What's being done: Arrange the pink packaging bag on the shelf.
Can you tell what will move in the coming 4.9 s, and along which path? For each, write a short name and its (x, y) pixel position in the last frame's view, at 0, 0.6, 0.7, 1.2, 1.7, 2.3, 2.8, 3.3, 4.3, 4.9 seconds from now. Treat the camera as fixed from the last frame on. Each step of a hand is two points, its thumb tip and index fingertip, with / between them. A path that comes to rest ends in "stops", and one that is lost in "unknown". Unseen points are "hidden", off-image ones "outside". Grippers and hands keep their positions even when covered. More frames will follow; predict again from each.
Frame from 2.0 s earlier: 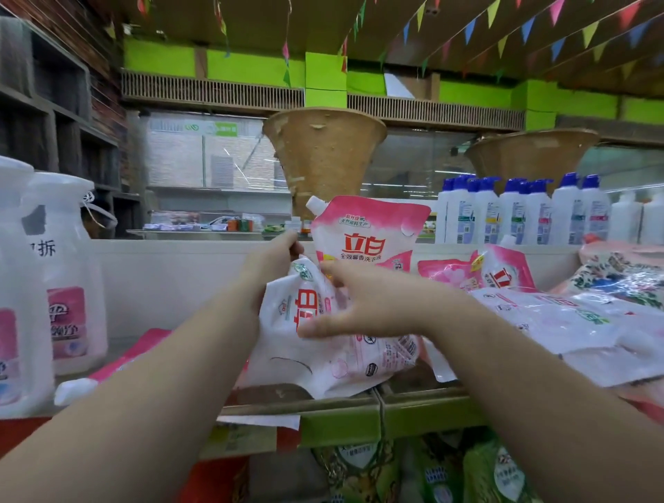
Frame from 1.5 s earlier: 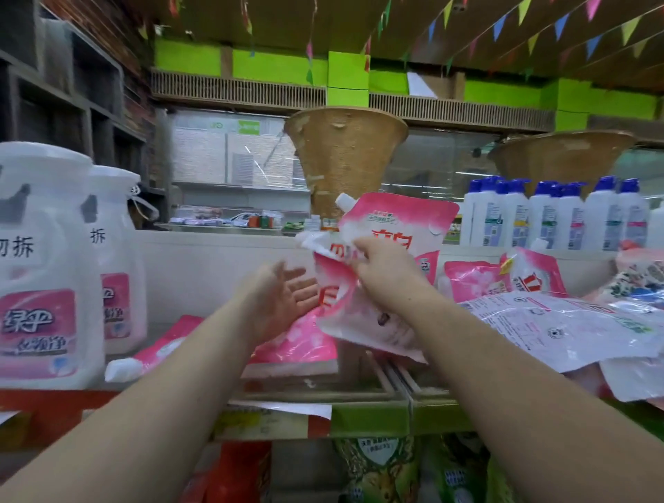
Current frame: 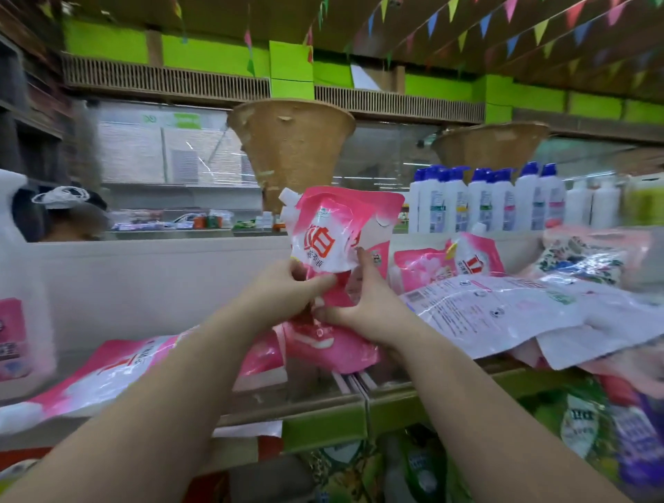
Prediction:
pink spouted detergent pouch: (334, 285) (335, 278) (336, 279) (340, 271) (342, 270) (350, 267) (353, 268) (367, 262) stops
pink spouted detergent pouch: (140, 368) (140, 368) (140, 368) (140, 368) (140, 368) (140, 368) (140, 368) (140, 368) (181, 371) (177, 350)
left hand: (333, 274)/(322, 281) (315, 282)/(302, 281) (313, 283)/(305, 282) (325, 287)/(316, 279) (322, 298)/(319, 298) (333, 316)/(327, 303) (333, 324)/(335, 310) (342, 310)/(337, 303) (206, 316)/(215, 317) (134, 260)/(149, 304)
right hand: (308, 310)/(357, 240) (367, 252)/(352, 261) (374, 250)/(357, 262) (384, 235)/(368, 248) (358, 271)/(370, 261) (398, 272)/(381, 283) (400, 265)/(387, 284) (382, 289)/(395, 279) (198, 383)/(198, 328) (214, 306)/(218, 308)

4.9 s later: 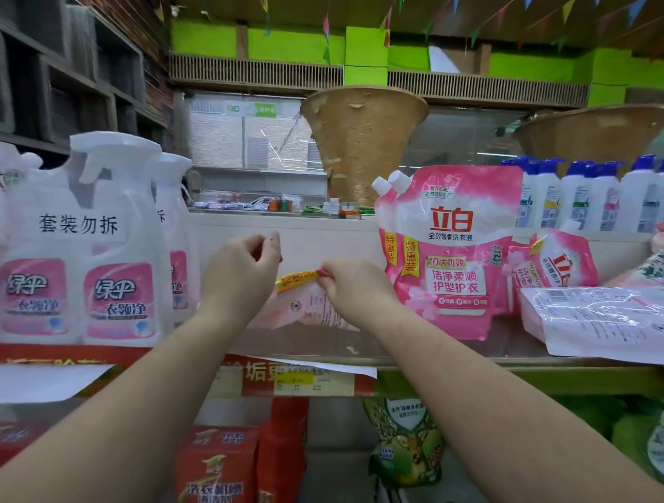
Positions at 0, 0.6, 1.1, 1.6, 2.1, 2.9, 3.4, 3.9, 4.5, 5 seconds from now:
pink spouted detergent pouch: (301, 301) (288, 287) (318, 251) (413, 220) (471, 259) (467, 260) (472, 259) (461, 258) stops
pink spouted detergent pouch with white back: (600, 322) (600, 322) (600, 322) (600, 322) (600, 322) (600, 322) (600, 322) (600, 322) outside outside
left hand: (273, 228)/(279, 264) (315, 249)/(322, 290) (314, 237)/(308, 235) (409, 229)/(396, 216) (479, 264)/(461, 259) (488, 266)/(420, 244) (488, 279)/(478, 258) outside/(638, 289) outside outside/(660, 313)
right hand: (321, 273)/(320, 275) (334, 271)/(330, 276) (361, 253)/(385, 230) (436, 272)/(435, 247) (497, 302)/(499, 273) (502, 303)/(525, 250) (527, 283)/(551, 237) (639, 269)/(643, 241) outside outside

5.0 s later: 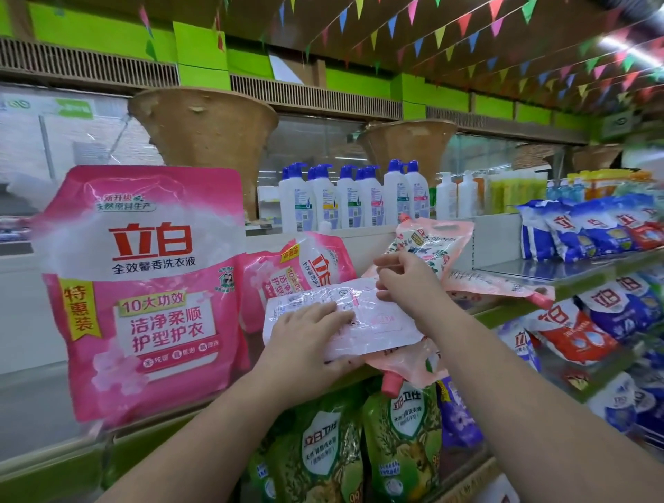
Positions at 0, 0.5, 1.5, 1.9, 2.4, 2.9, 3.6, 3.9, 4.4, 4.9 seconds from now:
pink spouted detergent pouch: (296, 275) (296, 275) (295, 273) (297, 269) (311, 239) (298, 242) (291, 249) (291, 249) (291, 249) hidden
pink spouted detergent pouch with white back: (348, 319) (343, 318) (359, 313) (372, 308) (372, 308) (372, 308) (381, 314) (396, 312) (368, 271) (317, 265)
left hand: (362, 355)/(354, 305) (352, 344)/(340, 303) (343, 354)/(332, 302) (345, 289)/(322, 277) (287, 261)/(265, 241) (257, 272)/(254, 278) (326, 295)/(323, 282) (373, 337)/(359, 293) (297, 247)/(296, 276) (245, 282)/(237, 276)
right hand: (384, 271)/(376, 261) (351, 264)/(343, 259) (330, 259)/(345, 261) (334, 251)/(334, 253) (314, 188)/(311, 191) (316, 200)/(326, 175) (328, 283)/(324, 280) (330, 282)/(326, 283) (361, 235)/(346, 242) (321, 292)/(310, 273)

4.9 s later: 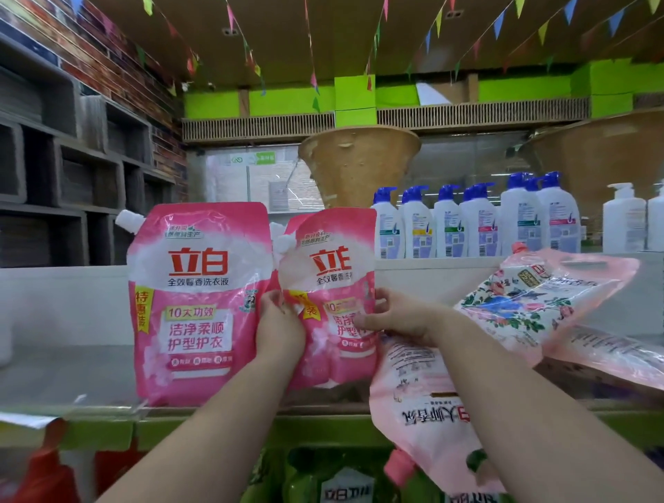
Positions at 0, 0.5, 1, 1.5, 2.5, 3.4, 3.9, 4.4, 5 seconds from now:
pink spouted detergent pouch with white back: (330, 299) (326, 293) (323, 294) (321, 289) (317, 308) stops
left hand: (281, 305)/(282, 299) (320, 333)/(307, 283) (323, 320)/(310, 278) (303, 339)/(306, 279) outside outside outside outside outside
right hand: (351, 328)/(356, 305) (336, 310)/(343, 301) (336, 350)/(337, 327) (348, 342)/(348, 321) outside outside outside outside outside

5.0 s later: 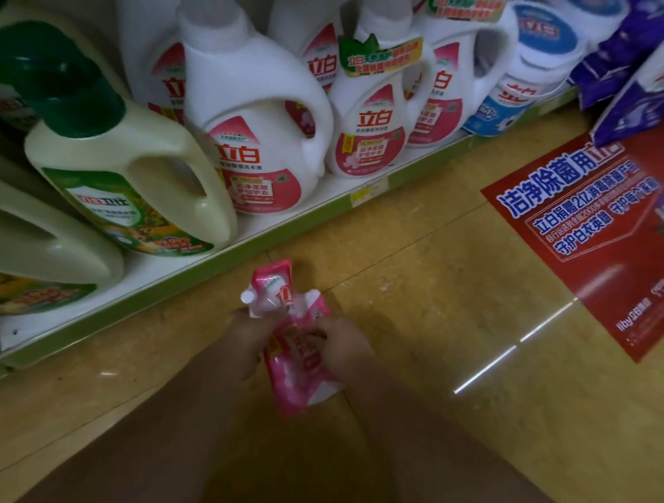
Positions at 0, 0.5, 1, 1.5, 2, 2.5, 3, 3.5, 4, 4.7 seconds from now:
pink spouted detergent pouch with white back: (294, 340) (297, 331) (300, 335) (301, 337) (309, 370) hidden hidden hidden hidden hidden
left hand: (289, 308)/(279, 310) (296, 354)/(289, 361) (284, 355)/(286, 343) (292, 344)/(293, 333) (298, 358)/(297, 348) unknown
right hand: (308, 335)/(302, 328) (321, 355)/(332, 357) (306, 363)/(321, 363) (316, 358)/(330, 352) (331, 331)/(325, 368) unknown

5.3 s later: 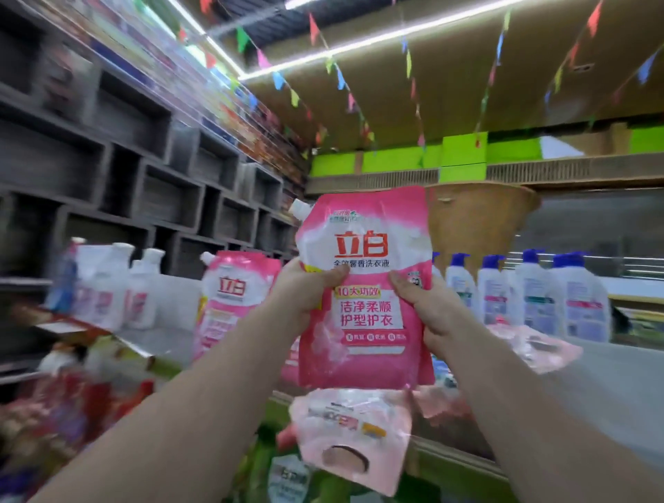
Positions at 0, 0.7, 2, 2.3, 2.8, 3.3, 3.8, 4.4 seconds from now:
pink spouted detergent pouch with white back: (365, 288) (268, 300) (299, 326) (300, 321) stops
pale pink floral detergent pouch: (534, 347) (534, 347) (534, 347) (534, 347) (534, 347) (534, 347) (485, 366) (464, 356)
left hand: (349, 273)/(337, 268) (253, 280)/(250, 278) (292, 352)/(282, 341) (290, 359)/(281, 344) (282, 344)/(274, 334) (347, 364)/(343, 353) (479, 374)/(465, 356) (477, 397)/(457, 357)
right hand: (384, 277)/(386, 273) (282, 289)/(299, 284) (288, 358)/(318, 339) (291, 363)/(317, 342) (301, 345)/(332, 326) (372, 355)/(382, 357) (506, 338)/(510, 374) (507, 356)/(520, 383)

